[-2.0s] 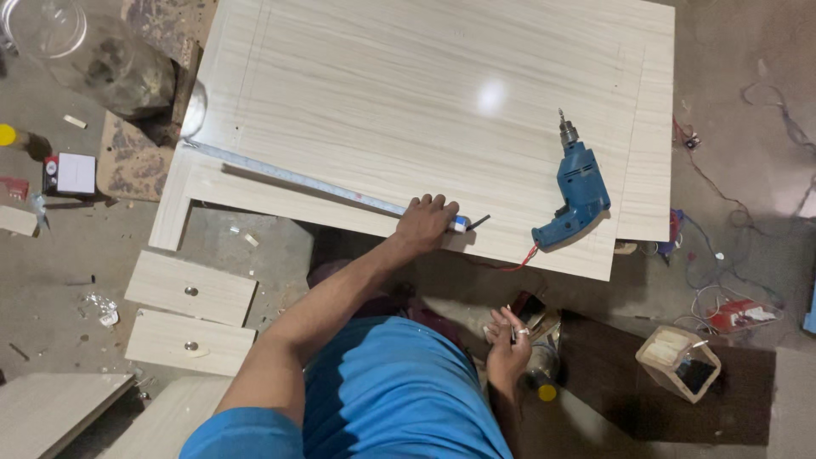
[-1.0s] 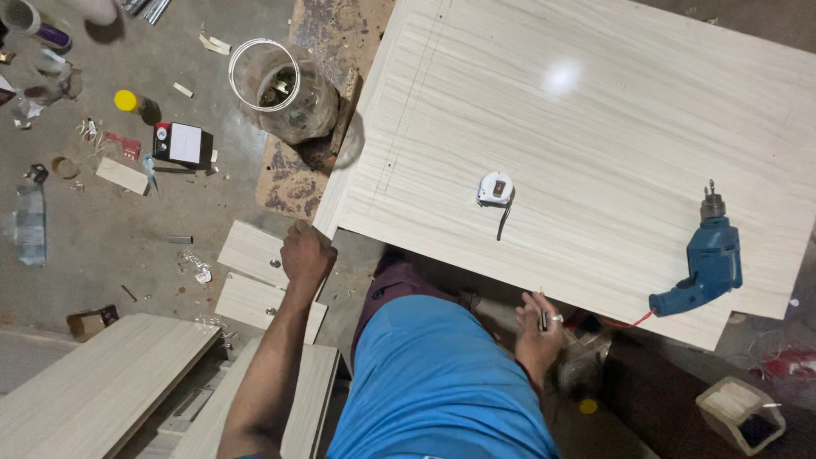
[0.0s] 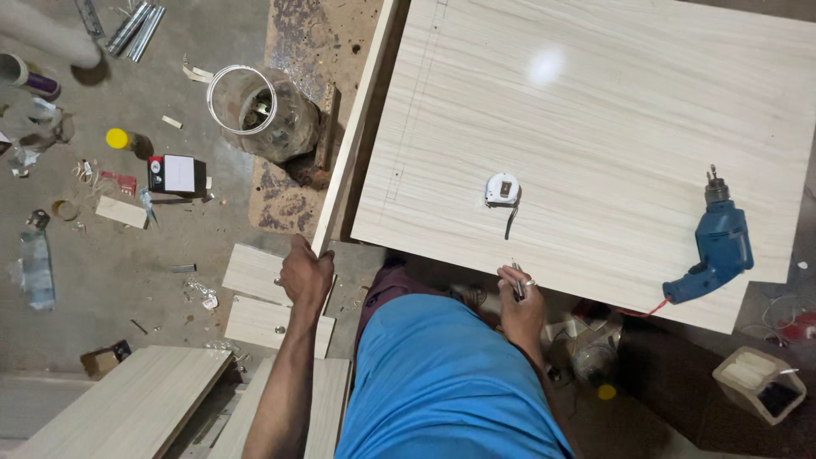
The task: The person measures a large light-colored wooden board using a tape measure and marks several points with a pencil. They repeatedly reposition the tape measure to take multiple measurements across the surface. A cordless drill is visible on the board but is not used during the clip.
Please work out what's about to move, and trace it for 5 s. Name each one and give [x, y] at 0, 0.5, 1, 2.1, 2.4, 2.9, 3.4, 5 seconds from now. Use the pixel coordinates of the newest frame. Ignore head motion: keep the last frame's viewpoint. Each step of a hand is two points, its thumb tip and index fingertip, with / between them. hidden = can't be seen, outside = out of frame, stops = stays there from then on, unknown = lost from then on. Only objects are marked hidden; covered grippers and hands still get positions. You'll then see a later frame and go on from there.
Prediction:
long laminated chipboard strip: [361, 99] [501, 121] [772, 236] [744, 215] [713, 197] [692, 218] [676, 222] [667, 200]
dark pencil: [518, 286] [517, 276] [630, 334] [640, 311] [634, 313] [614, 336] [608, 336] [604, 333]
left hand: [332, 255]/[310, 254] [433, 273]/[415, 259] [451, 183]/[424, 175] [404, 218]/[396, 226] [488, 189]/[484, 186] [650, 208]/[637, 195] [623, 199]/[617, 201] [620, 205]/[618, 161]
right hand: [504, 281]/[506, 268] [495, 274]/[507, 250] [610, 317]/[623, 310] [626, 300]/[638, 292] [615, 299]/[629, 296] [602, 321]/[611, 320] [595, 322]/[603, 319] [593, 324]/[600, 317]

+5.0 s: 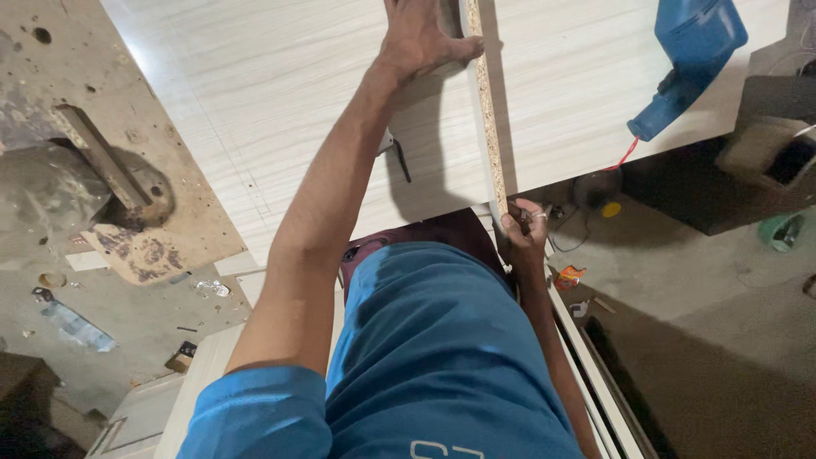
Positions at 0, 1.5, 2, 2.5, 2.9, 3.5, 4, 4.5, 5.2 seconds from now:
long laminated chipboard strip: [479, 64] [449, 48] [448, 65] [457, 66] [458, 65] [457, 58] stops
dark pencil: [524, 223] [504, 228] [503, 229] [508, 227] [511, 223] stops
left hand: [477, 59]/outside [473, 68]/outside [451, 78]/outside [459, 70]/[427, 0] [461, 64]/[432, 2] [459, 59]/outside [465, 62]/outside stops
right hand: [507, 219]/[518, 203] [485, 222]/[497, 215] [482, 226]/[495, 216] [487, 225]/[499, 214] [488, 220]/[500, 212] stops

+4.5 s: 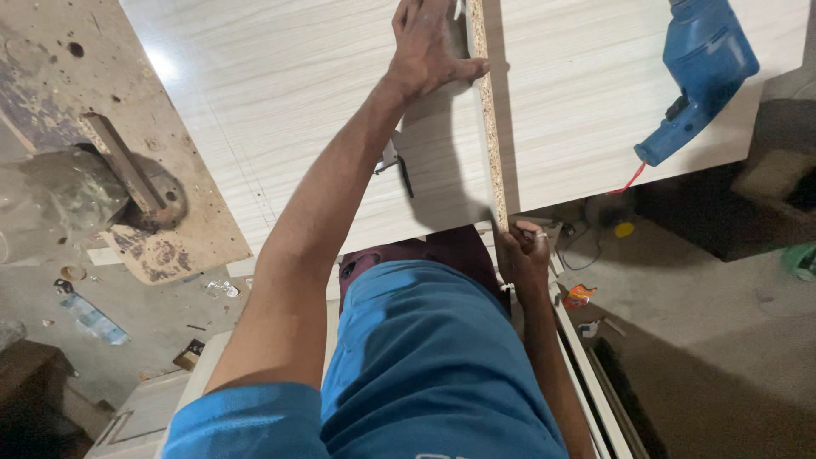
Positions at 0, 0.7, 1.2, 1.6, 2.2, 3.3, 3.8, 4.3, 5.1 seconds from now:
long laminated chipboard strip: [482, 74] [480, 76] [493, 93] [494, 92] [494, 75] [472, 50] [471, 51] [484, 64] [482, 71]
dark pencil: [528, 237] [528, 238] [530, 236] [531, 234] [577, 160] hidden hidden hidden hidden
left hand: [483, 79]/outside [484, 79]/outside [495, 65]/[484, 59] unknown
right hand: [506, 236]/[517, 225] [507, 236]/[518, 225] [509, 233]/[520, 224] [509, 232]/[517, 222] [575, 148]/[560, 144] unknown

